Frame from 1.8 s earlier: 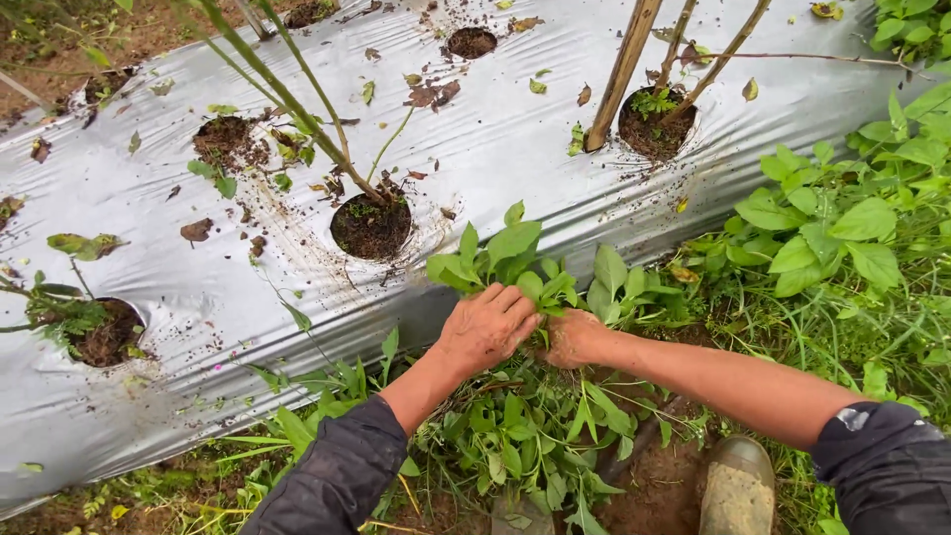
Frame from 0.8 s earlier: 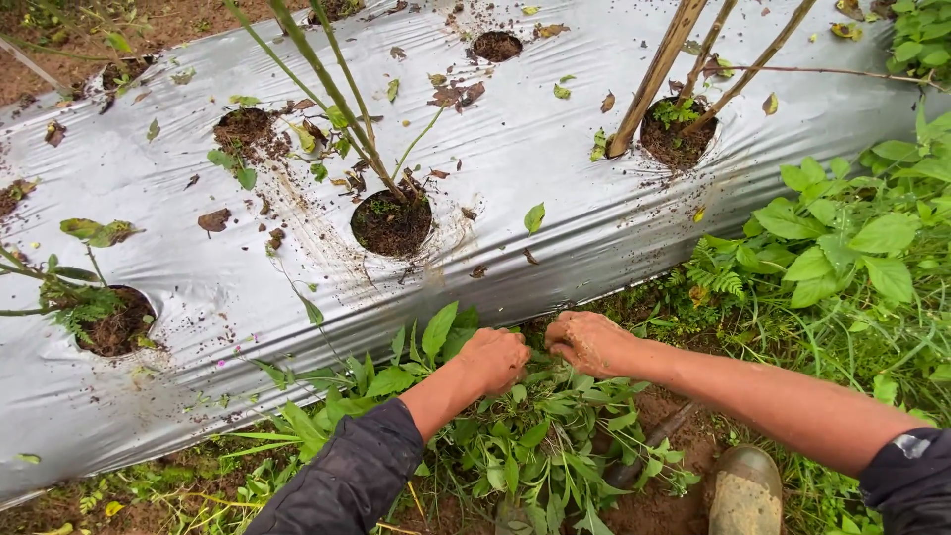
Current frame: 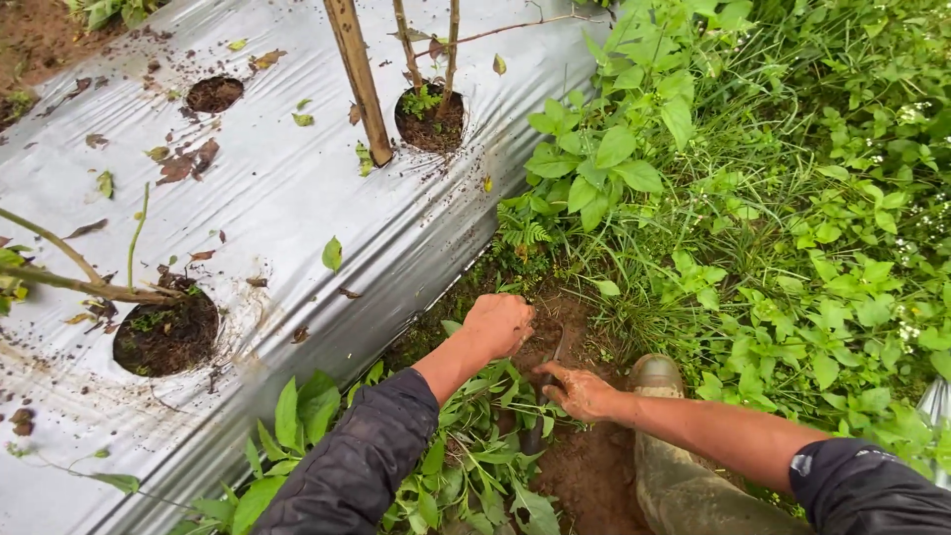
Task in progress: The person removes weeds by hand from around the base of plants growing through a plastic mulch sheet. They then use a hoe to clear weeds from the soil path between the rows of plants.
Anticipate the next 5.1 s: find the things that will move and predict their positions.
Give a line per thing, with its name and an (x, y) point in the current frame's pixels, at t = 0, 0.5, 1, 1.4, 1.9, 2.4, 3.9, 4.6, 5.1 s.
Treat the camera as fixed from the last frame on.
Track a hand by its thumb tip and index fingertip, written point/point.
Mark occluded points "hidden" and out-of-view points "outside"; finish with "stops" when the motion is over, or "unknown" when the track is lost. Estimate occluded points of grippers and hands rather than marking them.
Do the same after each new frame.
short-handled hoe: (541, 404) (642, 357) (877, 426) (863, 448) (845, 421) (767, 378) (834, 396) (823, 389) (787, 399)
left hand: (525, 328)/(516, 327) (667, 270)/(651, 270) (854, 352)/(828, 347) (753, 417)/(736, 402) (767, 484)/(781, 479) (719, 382)/(739, 342) (689, 372)/(692, 360) (680, 373)/(684, 362) (677, 378)/(679, 371)
right hand: (545, 387)/(540, 377) (621, 342)/(619, 308) (881, 444)/(879, 466) (852, 499)/(835, 505) (815, 446)/(785, 453) (757, 420)/(740, 429) (803, 416)/(785, 428) (797, 414)/(773, 427) (768, 428)/(751, 445)

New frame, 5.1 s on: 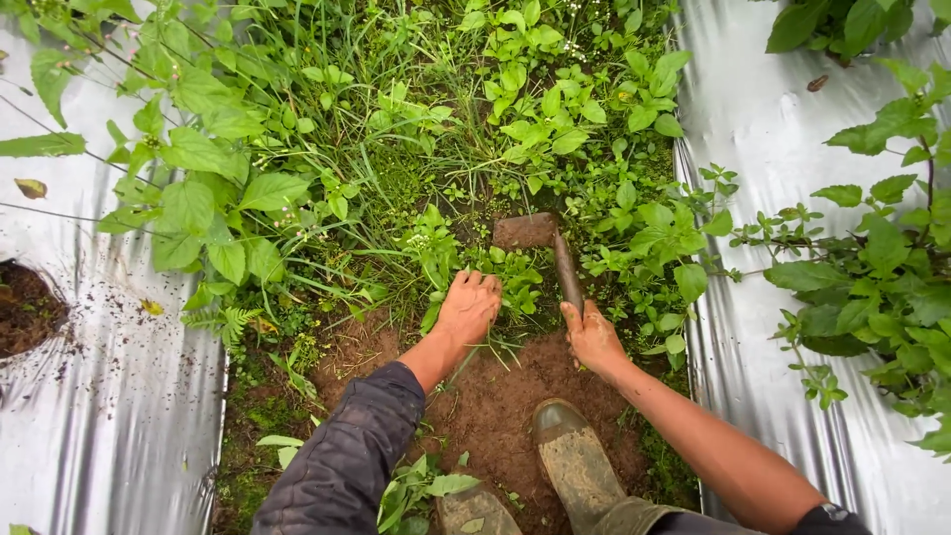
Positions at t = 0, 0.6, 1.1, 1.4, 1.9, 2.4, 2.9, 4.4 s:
short-handled hoe: (566, 267) (601, 281) (596, 338) (623, 288) (595, 314) (592, 348) (597, 277) (573, 357)
clump of grass and leafy weeds: (450, 263) (451, 277) (449, 278) (447, 273) (446, 275) (443, 275) (436, 280) (427, 279)
left hand: (495, 305)/(496, 294) (489, 337)/(489, 334) (479, 355)/(484, 350) (482, 343)/(484, 342) (482, 340)/(483, 341) (458, 351)/(458, 362) (449, 357)/(445, 362) (422, 360)/(429, 353)
right hand: (568, 306)/(573, 321) (595, 319)/(595, 338) (619, 402)/(608, 382) (609, 343)/(612, 354) (604, 355)/(608, 367) (639, 422)/(603, 404) (597, 312)/(600, 324) (587, 406)/(602, 400)

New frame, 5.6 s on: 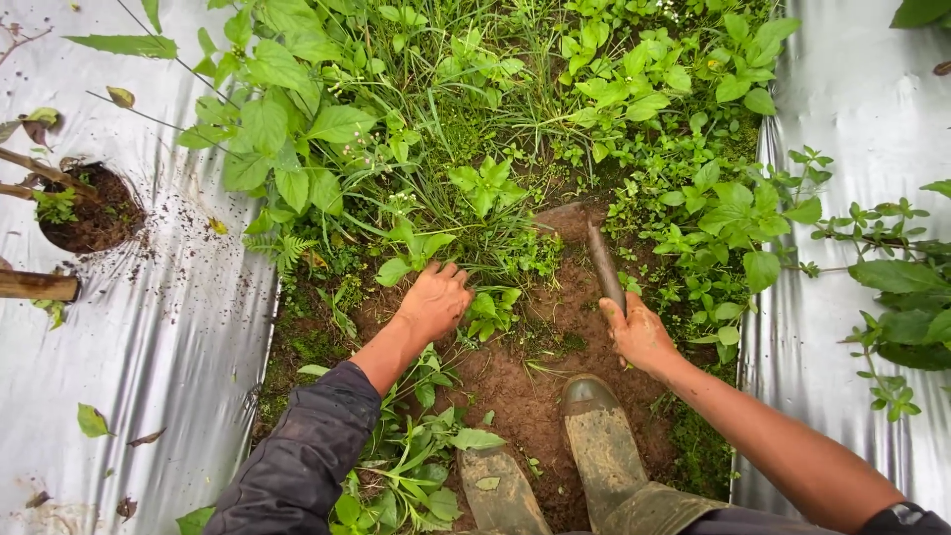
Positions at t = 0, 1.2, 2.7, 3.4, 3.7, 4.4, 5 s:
short-handled hoe: (602, 260) (586, 325) (544, 366) (557, 297) (558, 284) (553, 280) (537, 329)
clump of grass and leafy weeds: (475, 233) (477, 234) (471, 232) (466, 234) (466, 234) (461, 239) (454, 248)
left hand: (460, 302)/(463, 301) (494, 313)/(507, 288) (435, 308)/(439, 301) (403, 307)/(407, 301) (408, 306)/(428, 299) (418, 325)/(432, 318) (436, 333)/(439, 332)
right hand: (608, 298)/(613, 313) (595, 376)/(600, 378) (566, 406)/(582, 395) (566, 338)/(575, 345) (565, 326)/(573, 332) (561, 324)/(570, 330) (560, 377)/(571, 380)

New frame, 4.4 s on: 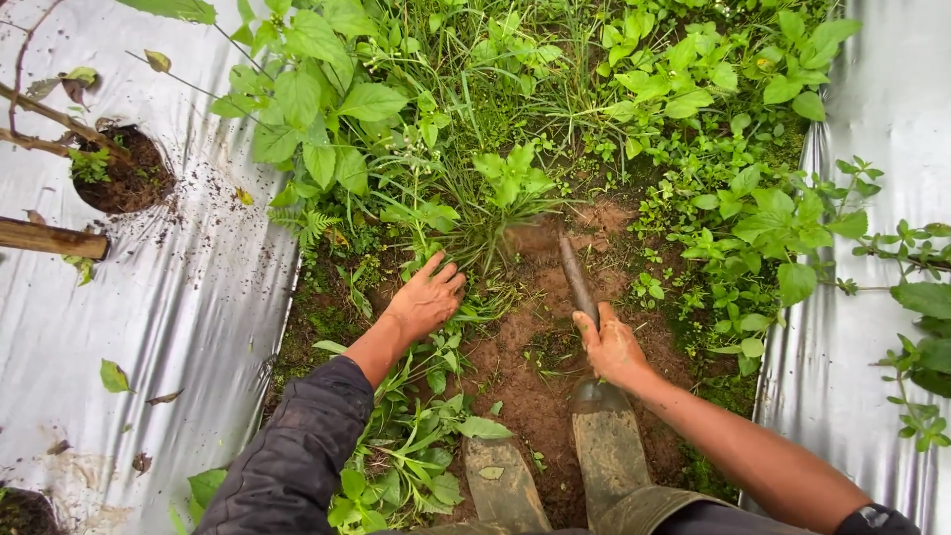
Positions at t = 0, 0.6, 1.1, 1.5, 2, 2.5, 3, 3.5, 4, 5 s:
short-handled hoe: (574, 272) (553, 321) (580, 272) (615, 238) (603, 229) (608, 230) (578, 259) (574, 244) (563, 306) (550, 237)
left hand: (433, 307)/(448, 302) (451, 317)/(454, 316) (440, 310)/(434, 310) (442, 292)/(431, 284) (460, 296)/(450, 291) (461, 294)/(454, 294) (467, 294)/(462, 291) (466, 297)/(469, 290) (496, 294)/(535, 271) (494, 308)/(538, 269)
right hand: (579, 316)/(587, 323) (573, 371)/(584, 374) (580, 324)/(589, 331) (602, 283)/(608, 297) (599, 265)/(607, 279) (597, 273)/(602, 288) (576, 304)/(582, 315) (574, 278)/(578, 291) (567, 350)/(577, 356) (554, 269)/(559, 276)

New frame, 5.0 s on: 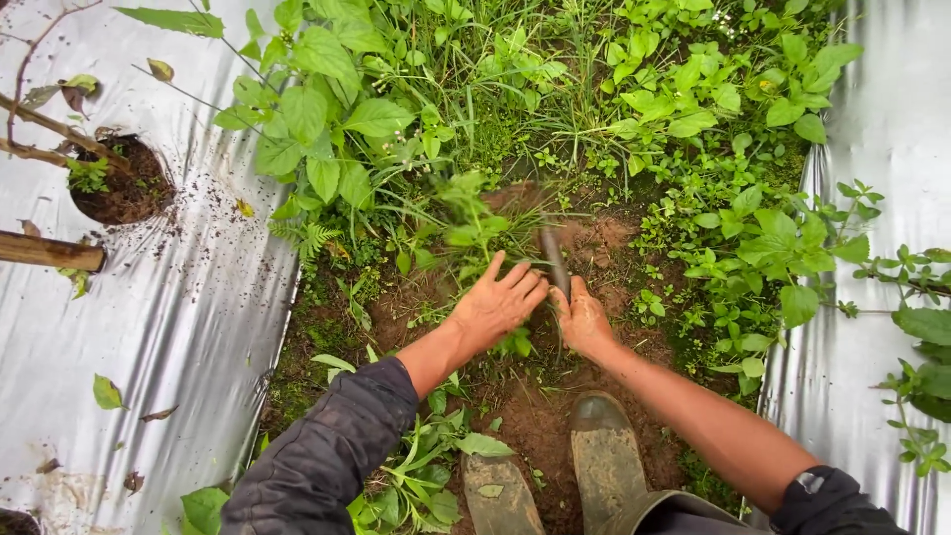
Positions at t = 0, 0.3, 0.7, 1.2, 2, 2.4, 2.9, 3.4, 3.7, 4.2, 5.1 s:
short-handled hoe: (553, 256) (557, 251) (570, 225) (590, 189) (545, 243) (557, 219) (544, 235) (549, 243) (524, 267) (541, 315) (585, 329)
clump of grass and leafy weeds: (478, 235) (477, 225) (473, 226) (471, 230) (476, 230) (474, 234) (468, 236) (473, 239) (468, 256) (486, 318) (500, 349)
left hand: (496, 326)/(541, 288) (473, 266)/(487, 232) (476, 273)/(469, 259) (465, 283)/(474, 261) (462, 289)/(470, 274) (466, 291)/(474, 276) (465, 295)/(471, 282) (470, 304)/(472, 296) (463, 313)/(470, 295) (492, 342)/(460, 283) (496, 359)/(514, 329)
right hand: (557, 288)/(562, 294) (557, 288)/(558, 295) (567, 261)/(571, 272) (583, 234)/(586, 245) (548, 271)/(556, 285) (556, 255)/(563, 265) (551, 268)/(558, 280) (550, 281)/(557, 295) (537, 306)/(544, 311) (550, 367)/(571, 349) (589, 376)/(598, 369)

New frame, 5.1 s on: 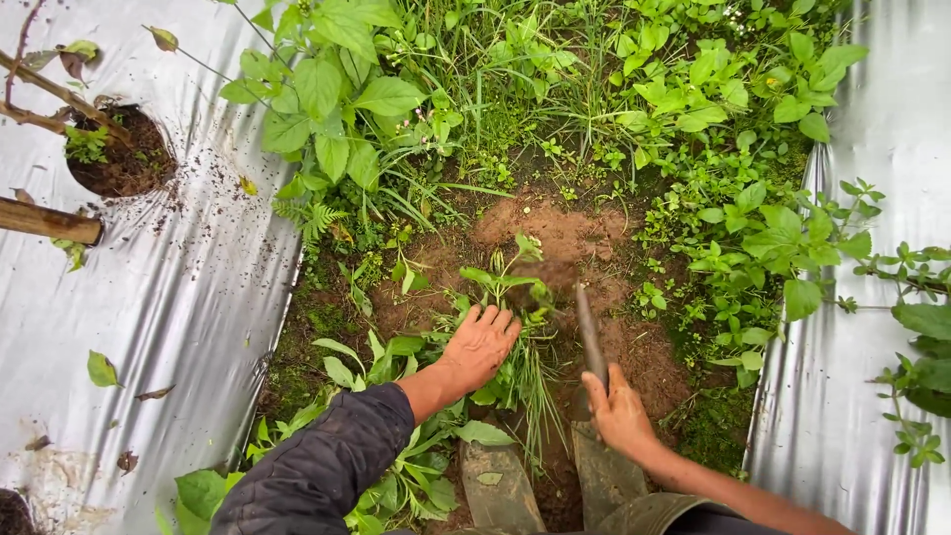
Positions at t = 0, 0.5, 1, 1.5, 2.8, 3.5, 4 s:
short-handled hoe: (587, 324) (599, 261) (560, 245) (551, 249) (576, 318) (650, 300) (643, 295)
clump of grass and leafy weeds: (502, 342) (503, 343) (502, 341) (503, 337) (515, 352) (535, 362) (524, 350)
left hand: (498, 351)/(516, 323) (492, 341)/(493, 336) (485, 348)/(481, 327) (485, 354)/(482, 324) (501, 362)/(514, 294) (534, 368)/(548, 313) (522, 333)/(529, 328)
right hand: (590, 370)/(599, 364) (592, 310)/(598, 316) (564, 292)/(574, 301) (554, 295)/(567, 302) (581, 370)/(589, 377) (632, 344)/(630, 355) (629, 342)/(627, 351)

